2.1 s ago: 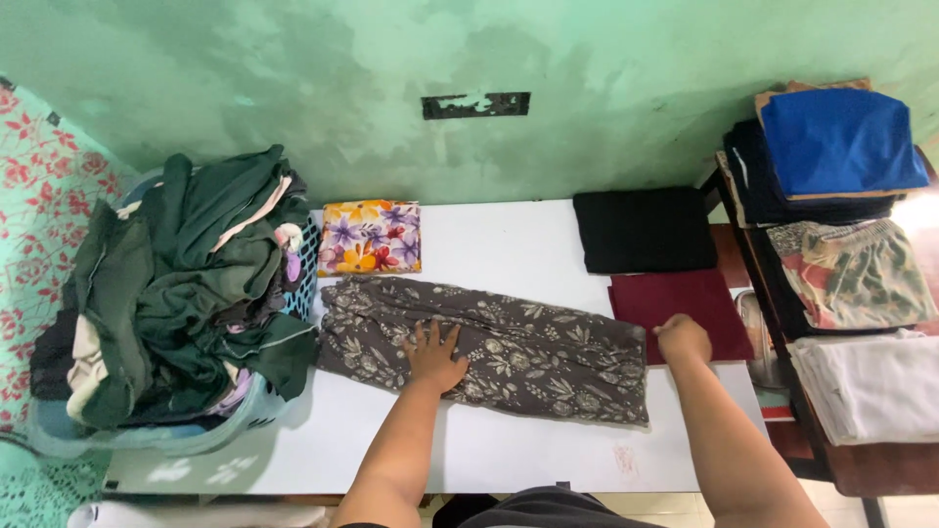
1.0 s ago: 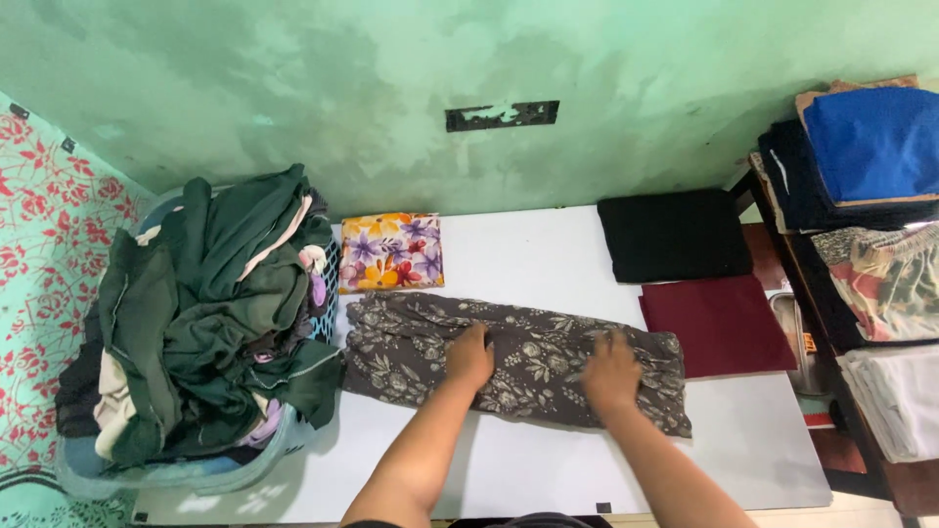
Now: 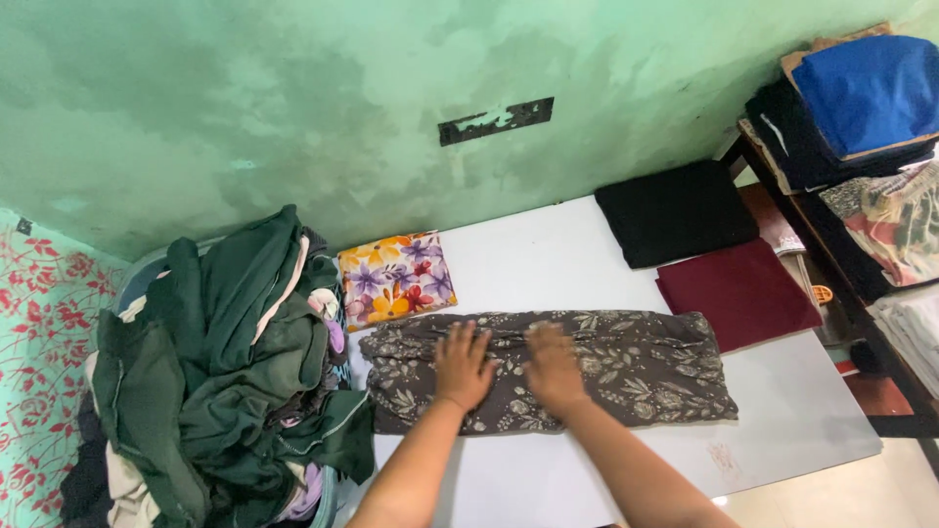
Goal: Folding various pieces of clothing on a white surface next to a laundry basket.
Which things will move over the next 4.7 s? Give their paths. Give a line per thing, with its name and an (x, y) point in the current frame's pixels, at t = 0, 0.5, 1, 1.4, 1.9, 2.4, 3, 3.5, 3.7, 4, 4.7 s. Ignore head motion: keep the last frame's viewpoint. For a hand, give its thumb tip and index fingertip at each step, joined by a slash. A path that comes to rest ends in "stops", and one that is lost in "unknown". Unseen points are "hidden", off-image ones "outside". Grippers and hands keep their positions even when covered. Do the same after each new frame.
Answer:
gray-brown floral garment: (546, 371) (542, 372) (545, 374) (546, 375) (549, 375) (543, 375) (530, 378) (536, 374) (538, 374) (536, 373) (523, 371)
left hand: (489, 362)/(483, 333) (445, 359)/(430, 329) (494, 388)/(485, 353) (434, 368)/(427, 343) (456, 382)/(448, 353) (540, 373)/(520, 335) (518, 377)/(495, 343) (552, 371)/(528, 336) (575, 377)/(552, 339) (578, 371)/(561, 329) (564, 379)/(535, 344)
right hand: (534, 361)/(541, 327) (611, 337)/(628, 311) (535, 373)/(541, 340) (600, 348)/(610, 319) (592, 362)/(600, 331) (598, 358)/(608, 328) (657, 312)/(655, 297) (612, 327)/(618, 318) (594, 362)/(604, 323) (624, 343)/(642, 310) (652, 343)/(676, 323)

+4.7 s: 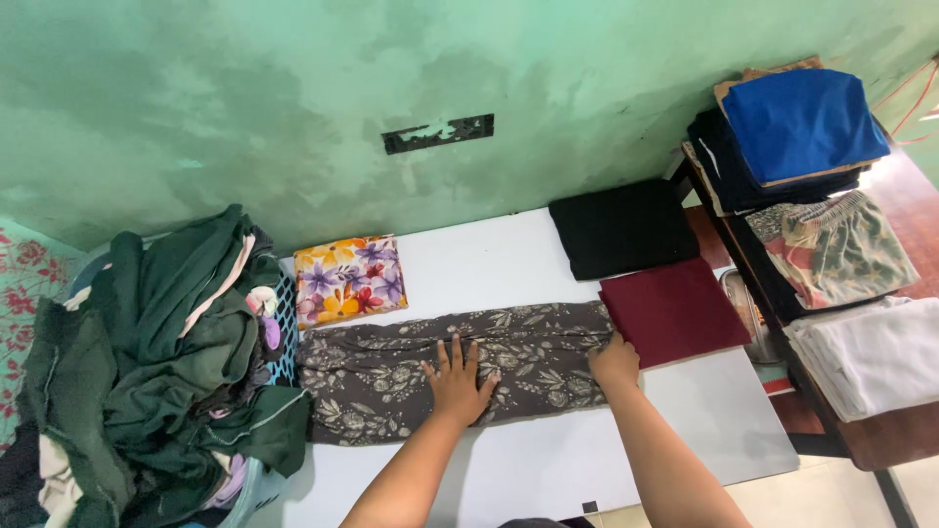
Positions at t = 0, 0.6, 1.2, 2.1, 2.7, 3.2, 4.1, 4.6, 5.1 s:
left hand: (495, 378)/(473, 343) (497, 389)/(474, 355) (471, 322)/(490, 329) (503, 367)/(491, 334) (468, 346)/(450, 354) (479, 332)/(462, 334) (408, 363)/(389, 337) (407, 320)/(404, 322) (397, 321)/(393, 303)
right hand: (591, 350)/(616, 331) (605, 346)/(616, 333) (499, 350)/(508, 317) (498, 362)/(501, 328) (518, 352)/(527, 321) (546, 364)/(561, 328) (478, 379)/(482, 346) (465, 360)/(469, 325) (457, 371)/(472, 318)

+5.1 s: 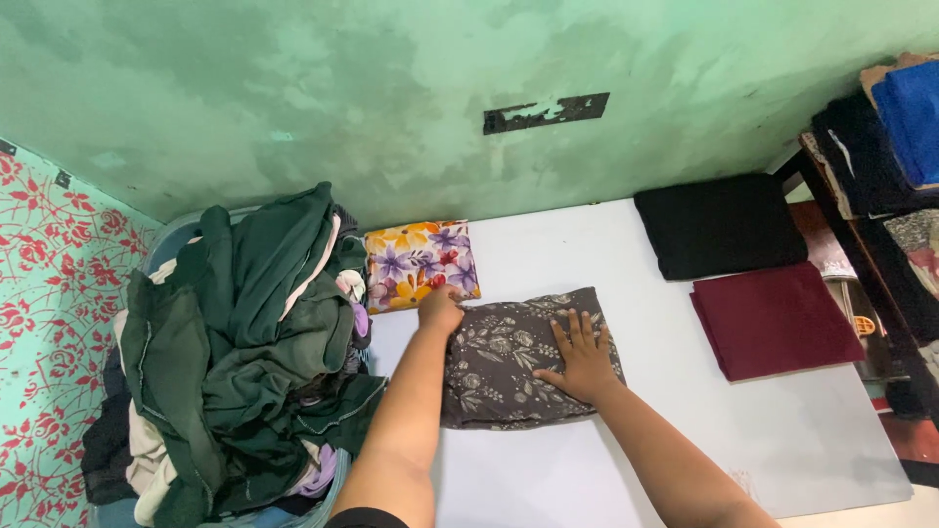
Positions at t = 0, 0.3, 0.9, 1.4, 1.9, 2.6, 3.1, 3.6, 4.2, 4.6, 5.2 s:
gray-brown floral garment: (528, 359) (524, 358) (526, 365) (592, 350) (580, 324) (581, 332) (572, 319) (566, 303) (564, 300) (570, 305) (570, 305)
left hand: (461, 311)/(457, 292) (526, 346)/(519, 313) (529, 365)/(501, 330) (602, 374)/(596, 335) (540, 332)/(541, 298) (516, 376)/(538, 351) (512, 355)/(516, 352) (519, 312)/(510, 319) (555, 306)/(551, 280) (555, 301)/(550, 274) (530, 291)/(513, 265)
right hand: (534, 372)/(555, 318) (534, 344)/(540, 312) (583, 329)/(606, 302) (655, 368)/(685, 338) (613, 367)/(626, 364) (634, 370)/(605, 342) (621, 348)/(614, 331) (608, 310)/(615, 315) (561, 303)/(569, 275) (556, 298)/(565, 273) (595, 290)/(607, 265)

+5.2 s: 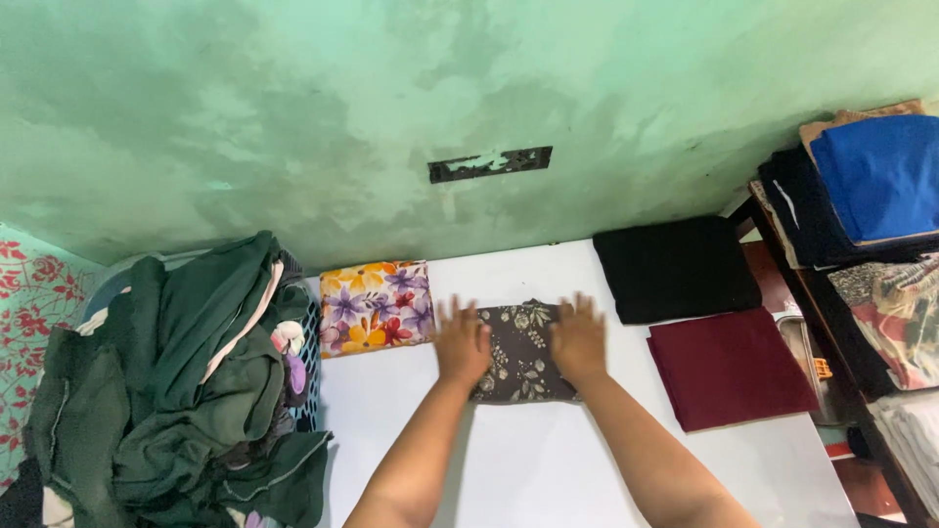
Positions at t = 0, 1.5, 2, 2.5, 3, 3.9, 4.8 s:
folded orange and purple floral cloth: (377, 307) (377, 307) (377, 307) (395, 314) (411, 341) (518, 323) (520, 321)
left hand: (486, 328)/(469, 301) (513, 345)/(500, 314) (381, 334)/(356, 319) (366, 334)/(351, 340) (380, 348)/(383, 346) (476, 315)/(458, 295) (491, 293)/(473, 263)
right hand: (551, 327)/(564, 300) (526, 350)/(545, 315) (453, 327)/(458, 305) (427, 320)/(441, 319) (442, 331)/(439, 327) (553, 326)/(566, 311) (556, 297)/(571, 266)

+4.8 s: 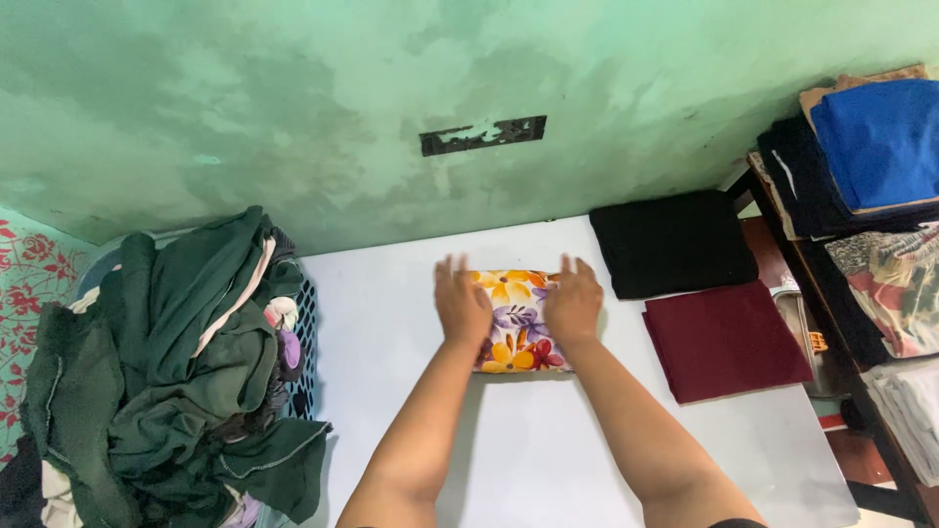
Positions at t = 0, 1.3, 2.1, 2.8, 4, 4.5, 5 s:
folded orange and purple floral cloth: (516, 320) (516, 320) (516, 320) (449, 305) (373, 265) (384, 275) (384, 275)
left hand: (480, 289)/(461, 258) (496, 315)/(480, 281) (505, 320)/(493, 286) (449, 315)/(431, 286) (378, 280)/(355, 260) stops
right hand: (547, 292)/(562, 260) (531, 311)/(545, 276) (516, 316)/(523, 284) (494, 289)/(509, 283) (390, 280)/(393, 253) (391, 283)/(393, 254) (399, 283)/(397, 259)

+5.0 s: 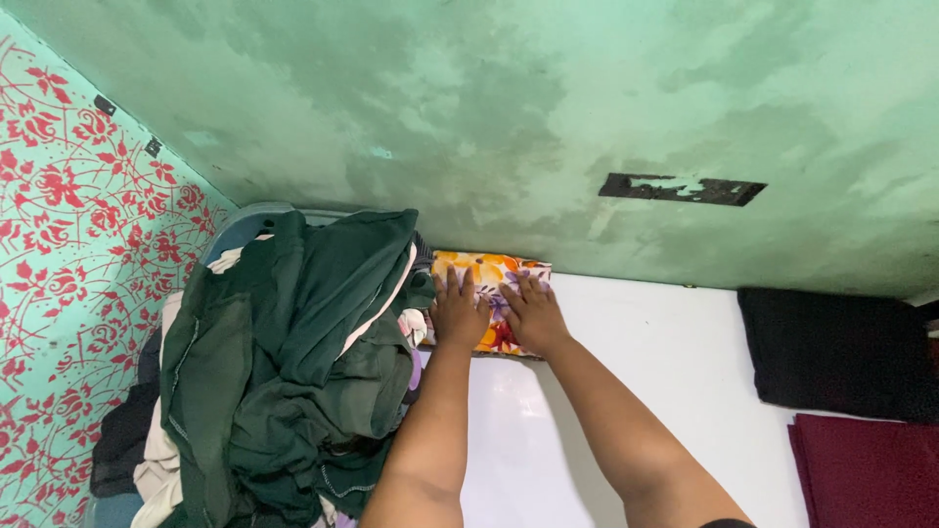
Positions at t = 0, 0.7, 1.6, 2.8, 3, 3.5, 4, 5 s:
dark green garment with pale pink trim: (345, 286) (345, 286) (323, 320) (285, 334) (294, 336) (264, 360) (289, 318) (280, 383)
left hand: (486, 301)/(470, 270) (492, 330)/(458, 297) (321, 430)/(289, 390) (269, 389)/(248, 392) (317, 440)/(291, 440) (310, 439)/(284, 438) (263, 389)/(189, 359) (208, 375)/(209, 367)
right hand: (504, 313)/(506, 285) (523, 336)/(557, 305) (370, 395)/(370, 384) (350, 389)/(350, 324) (369, 350)/(371, 321) (374, 381)/(353, 332) (372, 327)/(362, 310) (332, 439)/(269, 407)

